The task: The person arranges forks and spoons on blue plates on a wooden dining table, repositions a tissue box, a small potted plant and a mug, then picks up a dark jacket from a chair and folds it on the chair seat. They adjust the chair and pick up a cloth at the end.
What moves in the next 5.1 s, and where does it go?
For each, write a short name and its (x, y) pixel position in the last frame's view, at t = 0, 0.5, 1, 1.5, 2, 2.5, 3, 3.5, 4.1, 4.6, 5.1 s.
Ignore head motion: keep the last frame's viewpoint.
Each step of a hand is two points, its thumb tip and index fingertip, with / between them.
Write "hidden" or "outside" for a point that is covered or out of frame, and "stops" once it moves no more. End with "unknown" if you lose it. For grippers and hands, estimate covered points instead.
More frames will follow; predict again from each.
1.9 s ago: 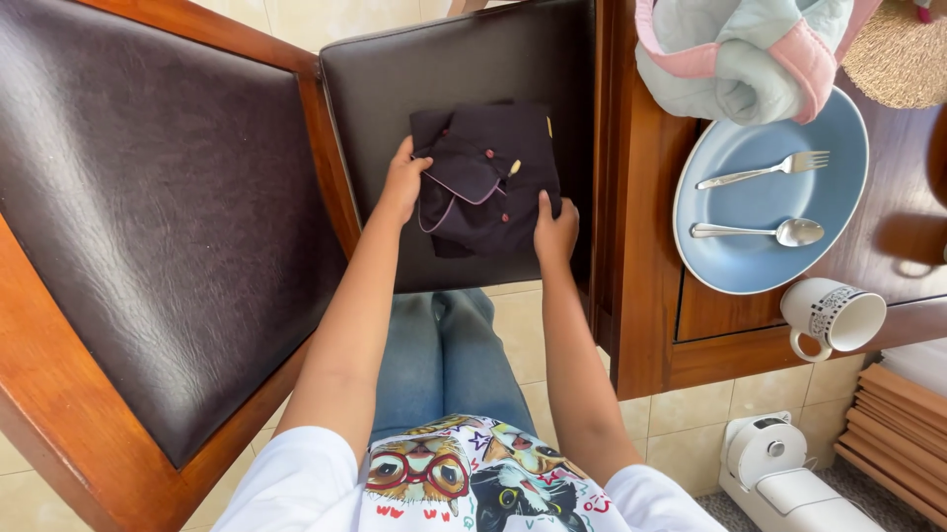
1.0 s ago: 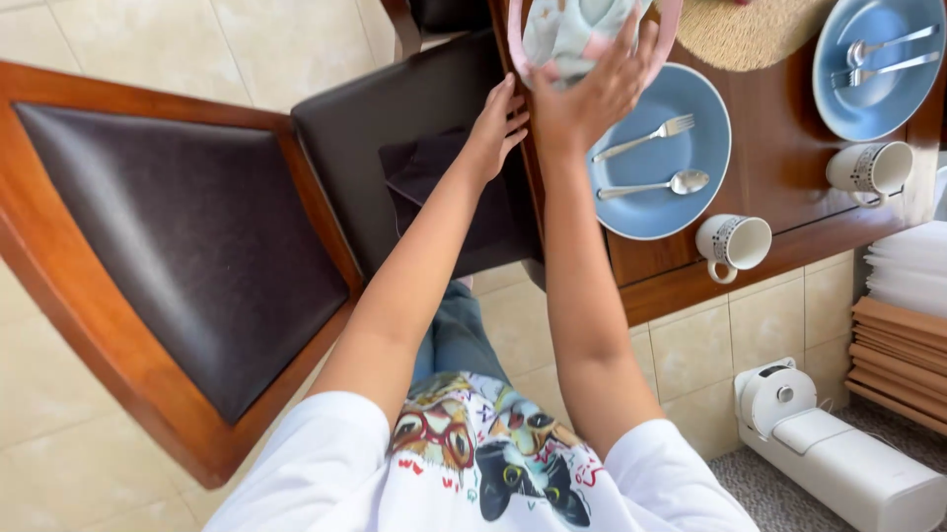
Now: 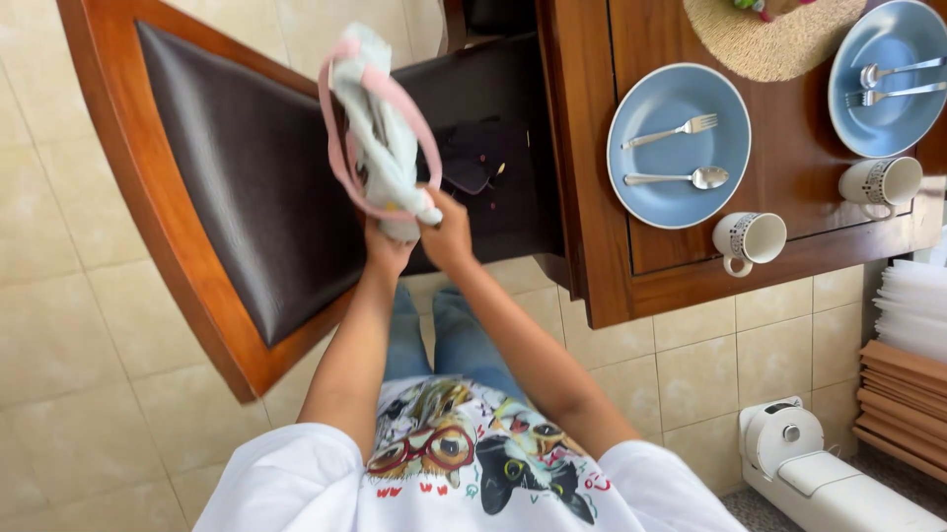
pale blue bag with pink handles: (379, 133) (388, 165) (383, 160) (398, 152) (450, 192) stops
wooden chair with dark leather padding: (318, 192) (318, 192) (318, 192) (304, 146) (329, 182) (347, 161) (387, 153) (429, 155) (457, 158) (468, 152) (497, 146)
left hand: (373, 207)/(391, 197) (375, 214)/(390, 219) (409, 113)/(390, 97) (382, 188)/(382, 177) (331, 155)/(339, 120) (329, 102)/(312, 57) (376, 89)/(349, 50) (429, 87)/(398, 47) (473, 83)/(442, 40) (485, 69)/(457, 42) (623, 57)/(619, 52)
right hand: (419, 212)/(417, 187) (396, 234)/(405, 214) (376, 264)/(432, 242) (346, 256)/(366, 260) (366, 227)/(399, 238) (385, 243)/(387, 270) (421, 231)/(415, 259) (465, 228)/(459, 257) (491, 221)/(481, 255) (508, 218)/(499, 238) (617, 177)/(609, 184)

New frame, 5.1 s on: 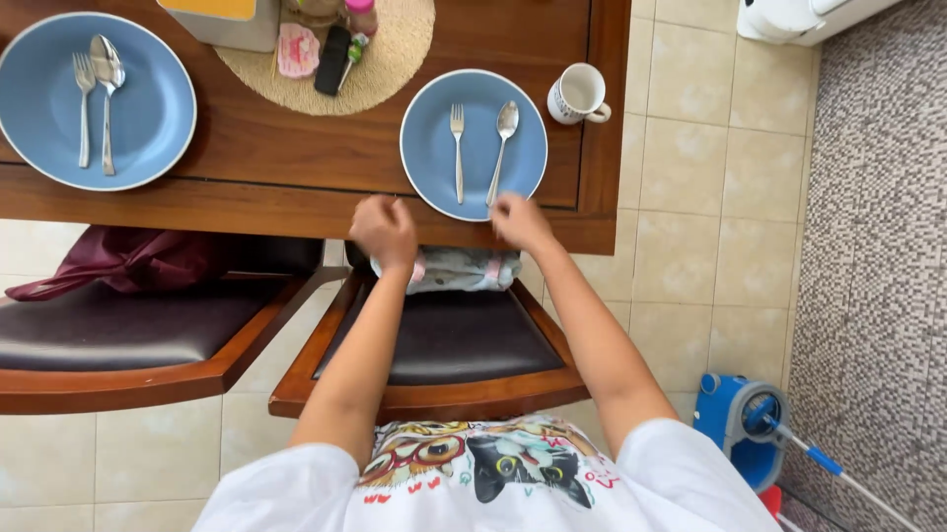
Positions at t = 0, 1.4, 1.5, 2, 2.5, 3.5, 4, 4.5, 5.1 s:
silver fork: (457, 151) (458, 127) (452, 146) (452, 146) (452, 146) (452, 146) hidden hidden hidden
silver spoon: (500, 151) (474, 126) (469, 145) (469, 145) (469, 145) (469, 145) hidden hidden hidden
left hand: (396, 197)/(390, 200) (479, 182)/(478, 170) (498, 205)/(500, 199) (611, 225)/(603, 213) (649, 178)/(644, 171) outside outside outside outside
right hand: (493, 209)/(496, 215) (489, 180)/(497, 172) (505, 201)/(510, 194) (605, 247)/(602, 233) (653, 220)/(646, 203) outside outside outside outside

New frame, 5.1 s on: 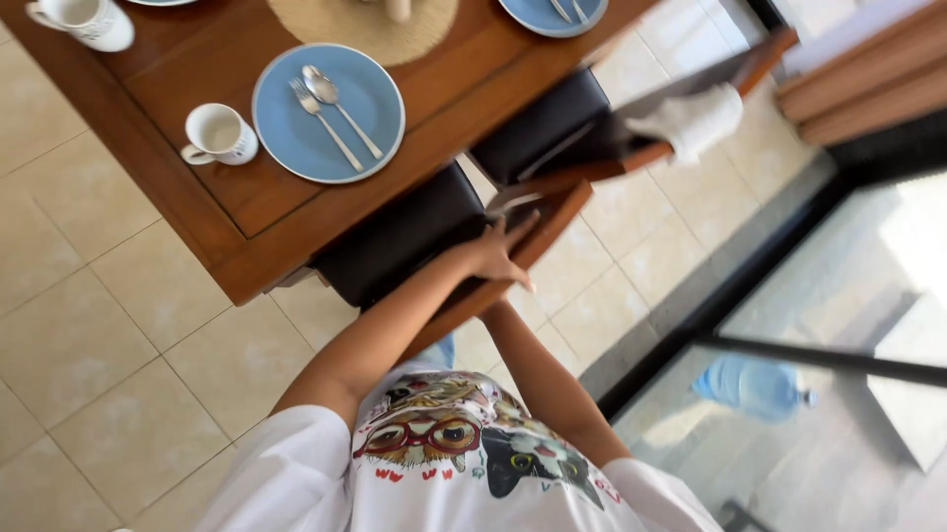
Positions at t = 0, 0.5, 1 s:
wooden chair with dark leather padding: (451, 248) (441, 246) (434, 236)
left hand: (532, 290)/(533, 212) (519, 283)/(540, 202) (515, 265)/(533, 190)
right hand: (506, 247)/(465, 243) (516, 187)/(493, 185) (560, 173)/(556, 168)

